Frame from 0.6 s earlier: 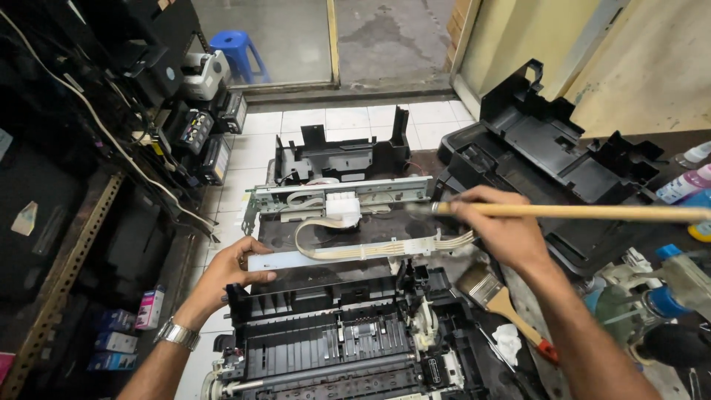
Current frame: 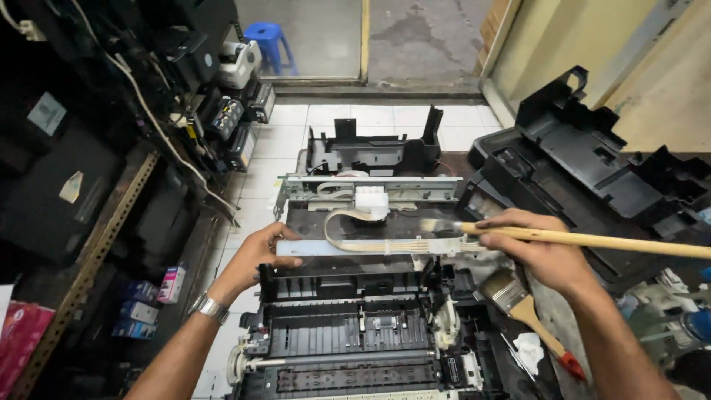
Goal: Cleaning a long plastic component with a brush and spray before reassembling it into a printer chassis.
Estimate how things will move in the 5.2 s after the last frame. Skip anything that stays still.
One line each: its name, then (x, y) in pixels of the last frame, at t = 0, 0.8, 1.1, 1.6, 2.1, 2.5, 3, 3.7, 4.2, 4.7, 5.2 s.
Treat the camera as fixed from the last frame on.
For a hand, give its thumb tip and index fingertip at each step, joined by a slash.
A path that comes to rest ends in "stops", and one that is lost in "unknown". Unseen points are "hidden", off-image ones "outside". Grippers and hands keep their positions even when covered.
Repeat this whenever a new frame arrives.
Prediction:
long wooden-handled brush: (572, 239) (507, 213) (446, 238) (423, 254) (379, 256) (363, 253) (522, 156) (574, 365) (530, 324) outside outside
long pale strip with ink tubes: (372, 247) (362, 248) (353, 248) (345, 252) (342, 254) (310, 254) (364, 252) (385, 267) (388, 273) (466, 346) (466, 346)
crumpled white tissue: (528, 351) (528, 351) (528, 351) (528, 351) (528, 351) (528, 351) (528, 351) (528, 351) (528, 351) (564, 342) (595, 327)
left hand: (301, 261)/(294, 242) (303, 263)/(297, 238) (304, 260)/(298, 238) (307, 267)/(302, 245) (306, 269)/(301, 244) (305, 268)/(301, 241) (303, 264)/(303, 240) (307, 270)/(311, 256) (308, 277)/(311, 258) (430, 289)/(417, 273) (610, 342)/(624, 324)
right hand: (480, 242)/(476, 232) (447, 236)/(445, 237) (369, 259)/(365, 258) (380, 264)/(380, 265) (375, 270)/(376, 270) (333, 265)/(332, 266) (461, 191)/(484, 222) (572, 386)/(588, 364) (546, 362)/(555, 358) (578, 359)/(588, 369) (666, 367)/(704, 372)

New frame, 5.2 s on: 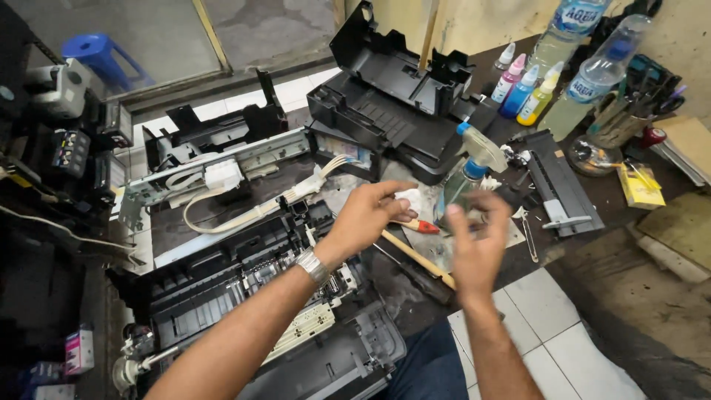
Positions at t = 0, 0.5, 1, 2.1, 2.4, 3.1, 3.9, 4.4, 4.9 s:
crumpled white tissue: (409, 201) (401, 189) (403, 176) (408, 183) (411, 185) (413, 186) (410, 188) (397, 204) (386, 216)
green spray bottle with blue collar: (464, 180) (463, 183) (465, 231) (464, 244) (466, 243) (474, 247) (481, 233) (456, 167) (443, 168)
left hand: (409, 205)/(418, 189) (396, 191)/(398, 175) (402, 183)/(404, 161) (404, 191)/(409, 167) (410, 195)/(417, 170) (411, 197)/(416, 173) (407, 199)/(413, 173) (385, 235)/(409, 218) (343, 247)/(382, 221)
right hand: (445, 206)/(468, 199) (437, 171)/(457, 147) (418, 219)/(432, 200) (413, 231)/(430, 237) (421, 229)/(439, 244) (430, 240)/(445, 245) (429, 225)/(449, 208) (445, 141)/(462, 132) (428, 164)/(460, 140)

